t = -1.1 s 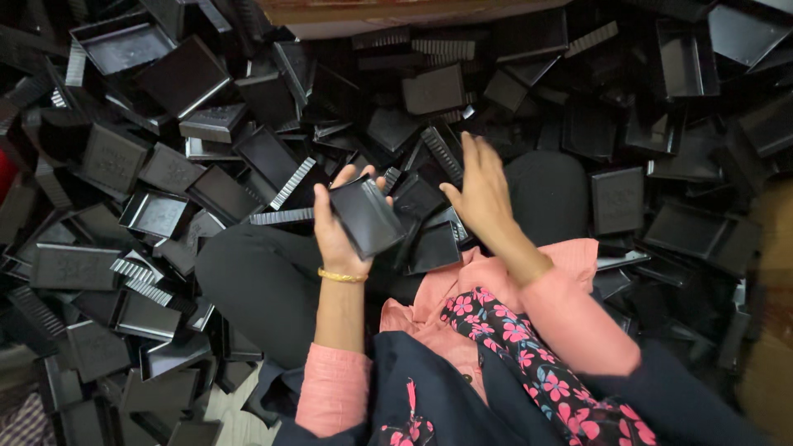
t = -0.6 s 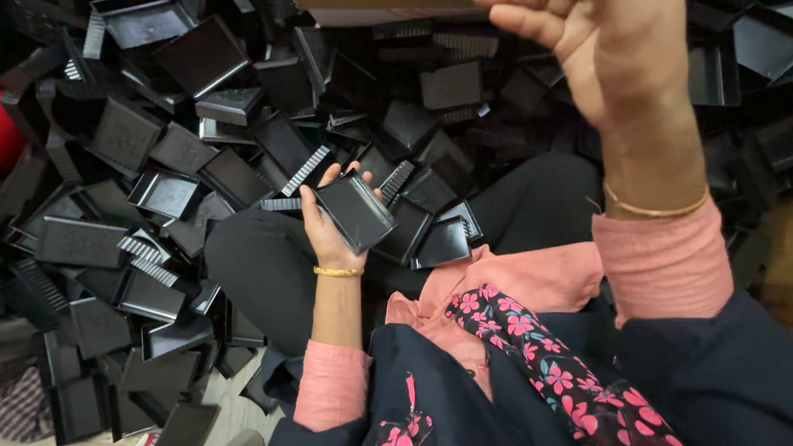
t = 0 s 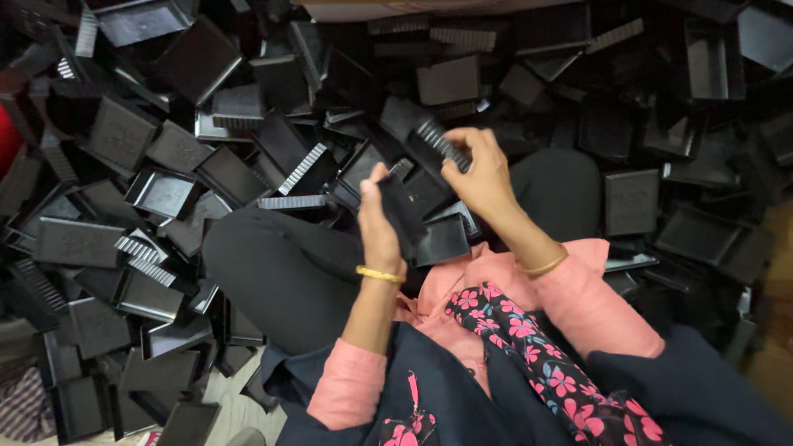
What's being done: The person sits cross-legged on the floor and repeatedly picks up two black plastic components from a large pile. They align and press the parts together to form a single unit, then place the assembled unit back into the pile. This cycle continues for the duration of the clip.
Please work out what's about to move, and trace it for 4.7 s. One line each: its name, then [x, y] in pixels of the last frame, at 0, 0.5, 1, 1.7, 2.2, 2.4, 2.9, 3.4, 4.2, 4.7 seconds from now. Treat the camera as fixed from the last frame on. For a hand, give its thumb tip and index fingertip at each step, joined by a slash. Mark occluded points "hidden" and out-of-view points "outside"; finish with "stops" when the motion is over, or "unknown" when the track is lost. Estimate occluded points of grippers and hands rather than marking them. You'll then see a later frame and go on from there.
black plastic tray: [400, 213] [395, 212] [423, 229] hidden hidden hidden hidden hidden hidden hidden
black ribbed plastic lid: [439, 146] [405, 206] [425, 219] hidden hidden hidden hidden hidden hidden hidden
black plastic tray: [362, 171] [362, 171] [362, 171] [366, 167] [367, 188] [418, 201] [450, 230] [441, 230] hidden hidden
black ribbed plastic lid: hidden hidden [449, 176] [452, 168] [543, 191] [498, 194] [459, 227] [445, 219] hidden hidden
black plastic tray: hidden hidden hidden hidden hidden hidden hidden [431, 188] [430, 187] [454, 198]
black embossed plastic lid: [602, 129] [602, 129] [602, 129] [602, 129] [602, 129] [602, 129] [602, 129] [602, 129] [579, 146] [510, 191]
left hand: [363, 186]/[385, 165] [359, 178]/[388, 159] [384, 179]/[376, 204] [399, 182]/[389, 152] [358, 182]/[362, 146] [379, 162]/[417, 144] [426, 178]/[448, 182] [390, 178]/[413, 198] [410, 179]/[400, 149] [416, 155]/[456, 143]
right hand: [445, 169]/[448, 143] [416, 238]/[417, 211] [431, 239]/[433, 213] [453, 175]/[457, 151] [548, 226]/[555, 184] [493, 225]/[511, 171] [461, 242]/[449, 222] [454, 243]/[469, 221] [592, 153]/[607, 121] [513, 220]/[532, 176]

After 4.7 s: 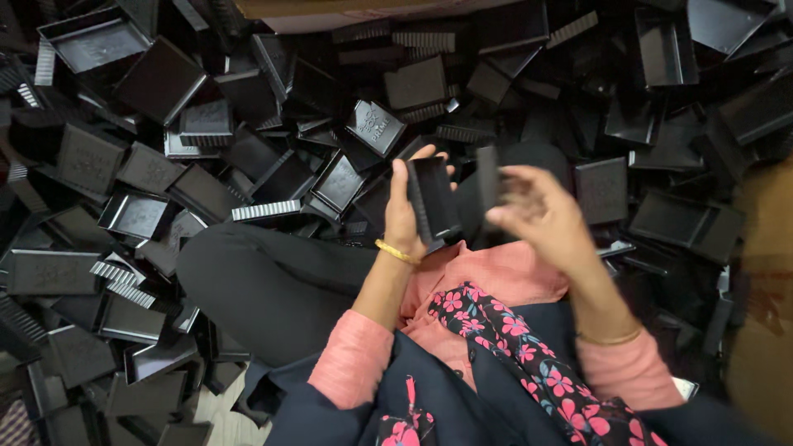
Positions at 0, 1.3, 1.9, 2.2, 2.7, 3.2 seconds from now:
black embossed plastic tray: [375, 128] [381, 127] [349, 195] [320, 196] [407, 225] [408, 217]
black ribbed plastic lid: [415, 83] [415, 83] [404, 87] [390, 136] [411, 132] [411, 132]
black embossed plastic lid: [424, 163] [424, 163] [424, 163] [424, 163] [425, 204] [419, 212]
left hand: [392, 160]/[432, 145] [397, 164]/[390, 135] [331, 186]/[323, 167] [318, 203]/[298, 166] [367, 186]/[400, 176] [374, 188]/[403, 173]
right hand: [493, 217]/[509, 172] outside/[549, 18] [385, 71]/[379, 60] [416, 140]/[405, 129] [424, 220]/[434, 181] [417, 232]/[430, 192]

